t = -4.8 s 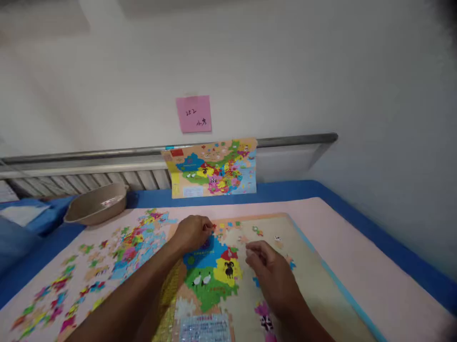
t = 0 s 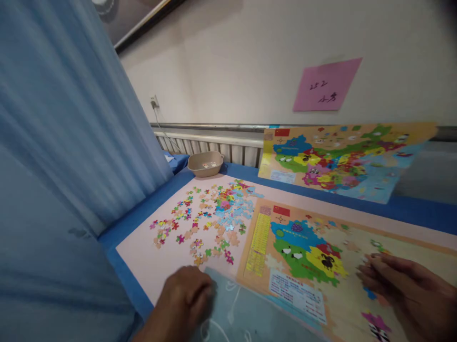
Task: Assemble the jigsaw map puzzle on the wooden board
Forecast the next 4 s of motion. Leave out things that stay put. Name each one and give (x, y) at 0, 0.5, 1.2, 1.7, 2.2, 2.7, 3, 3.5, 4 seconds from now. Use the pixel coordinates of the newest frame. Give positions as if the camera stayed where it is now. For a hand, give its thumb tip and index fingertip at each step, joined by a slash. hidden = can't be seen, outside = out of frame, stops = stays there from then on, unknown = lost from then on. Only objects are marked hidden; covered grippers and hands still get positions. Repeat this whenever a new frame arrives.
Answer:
peach jigsaw piece with a white patch: hidden hidden (353, 261) (348, 265) (311, 288) (311, 283) (310, 284) (310, 285) (312, 287)
peach jigsaw piece with a white edge: hidden hidden hidden hidden (279, 266) (297, 275) (297, 277) (299, 280) (300, 284)
left hand: (206, 285)/(210, 294) (185, 251)/(186, 256) (187, 251)/(189, 252) (190, 247)/(188, 251) (279, 272)/(275, 260) (299, 273)/(294, 267) (300, 279)/(293, 273) stops

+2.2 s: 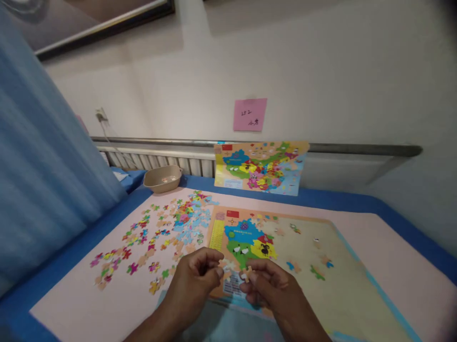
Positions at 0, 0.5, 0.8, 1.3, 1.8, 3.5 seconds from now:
peach jigsaw piece with a white patch: (246, 276) (250, 271) (249, 272) (248, 273) (249, 275) (267, 254)
peach jigsaw piece with a white edge: (224, 265) (240, 268) (240, 270) (241, 272) (241, 276) (262, 257)
left hand: (223, 270)/(222, 261) (240, 266)/(238, 261) (241, 270)/(238, 267) (241, 270)/(238, 269) (241, 270)/(238, 268) (243, 274)/(237, 260)
right hand: (245, 268)/(246, 268) (250, 264)/(251, 265) (249, 263)/(250, 267) (247, 264)/(250, 268) (246, 263)/(250, 270) (262, 252)/(268, 249)

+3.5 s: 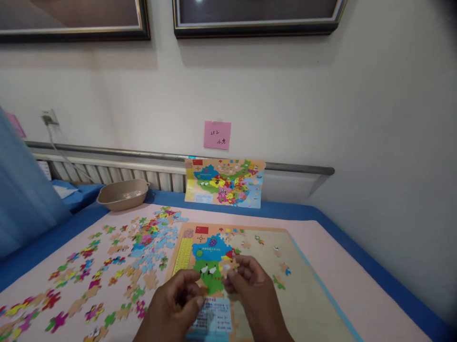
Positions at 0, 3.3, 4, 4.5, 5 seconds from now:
peach jigsaw piece with a white patch: (231, 268) (212, 290) (208, 294) (211, 290) (220, 282)
peach jigsaw piece with a white edge: (226, 272) (204, 296) (201, 300) (205, 297) (214, 289)
right hand: (225, 266)/(233, 263) (208, 294)/(216, 288) (205, 291)/(215, 285) (202, 296)/(217, 281) (208, 287)/(222, 276)

